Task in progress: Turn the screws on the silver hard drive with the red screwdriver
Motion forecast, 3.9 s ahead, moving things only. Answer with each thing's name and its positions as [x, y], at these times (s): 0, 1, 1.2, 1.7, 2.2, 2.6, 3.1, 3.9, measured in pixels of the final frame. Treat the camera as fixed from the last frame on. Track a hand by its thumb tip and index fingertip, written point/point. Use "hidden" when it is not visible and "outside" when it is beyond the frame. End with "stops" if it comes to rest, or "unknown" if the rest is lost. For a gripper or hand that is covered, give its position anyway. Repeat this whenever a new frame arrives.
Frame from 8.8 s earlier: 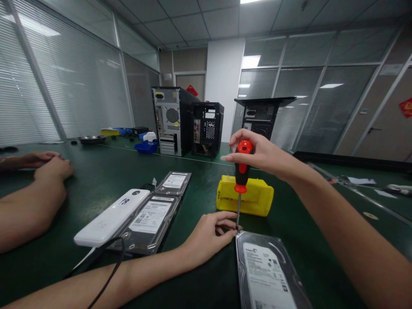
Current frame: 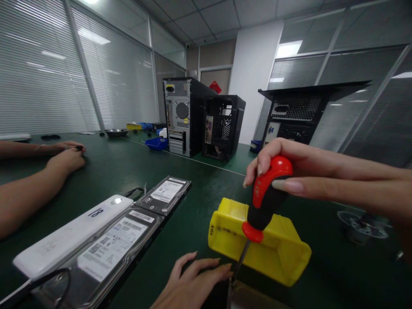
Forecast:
red and black screwdriver: [259, 215] [251, 214] [252, 216] [253, 219] [246, 214] [242, 214] [235, 212] [250, 213]
left hand: [220, 308]/[231, 268] outside/[238, 275] outside/[236, 275] outside/[235, 275] outside/[236, 274] outside/[237, 272] outside/[234, 270] outside/[234, 272]
right hand: [282, 183]/[261, 185] [241, 193]/[227, 173] [245, 193]/[231, 180] [240, 198]/[231, 182] [232, 167]/[251, 195] [225, 172]/[235, 185] [241, 185]/[221, 163] [258, 176]/[241, 174]

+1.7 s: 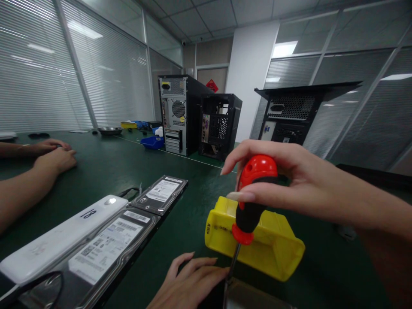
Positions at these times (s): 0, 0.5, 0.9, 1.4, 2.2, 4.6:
red and black screwdriver: [248, 217] [241, 212] [237, 213] [230, 211] [245, 212] [252, 207]
left hand: outside/[231, 273] outside/[232, 272] outside/[233, 270] outside/[230, 268] outside/[230, 270] outside/[222, 274]
right hand: [236, 197]/[226, 180] [228, 165]/[247, 194] [220, 171]/[230, 183] [236, 183]/[217, 161] [253, 174]/[237, 172] [255, 176]/[244, 178]

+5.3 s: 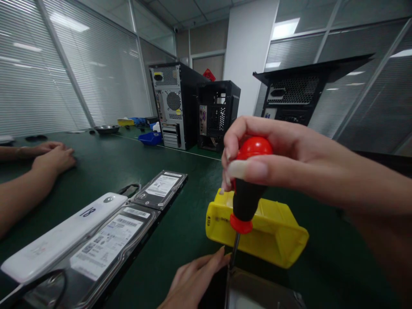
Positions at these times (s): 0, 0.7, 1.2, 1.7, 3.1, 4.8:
red and black screwdriver: [245, 206] [248, 204] [261, 207] [249, 207] [244, 203] [269, 208]
right hand: [232, 165]/[229, 167] [243, 167]/[225, 145] [243, 146]/[243, 151] [257, 161]/[249, 157] [225, 148]/[215, 142] [274, 201]/[269, 188]

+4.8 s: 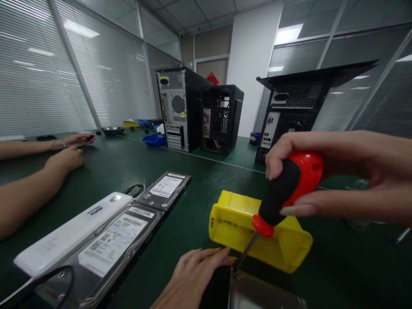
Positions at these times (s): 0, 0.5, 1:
red and black screwdriver: [274, 209] [266, 209] [257, 209]
left hand: outside/[230, 251] outside/[222, 245] outside/[230, 255]

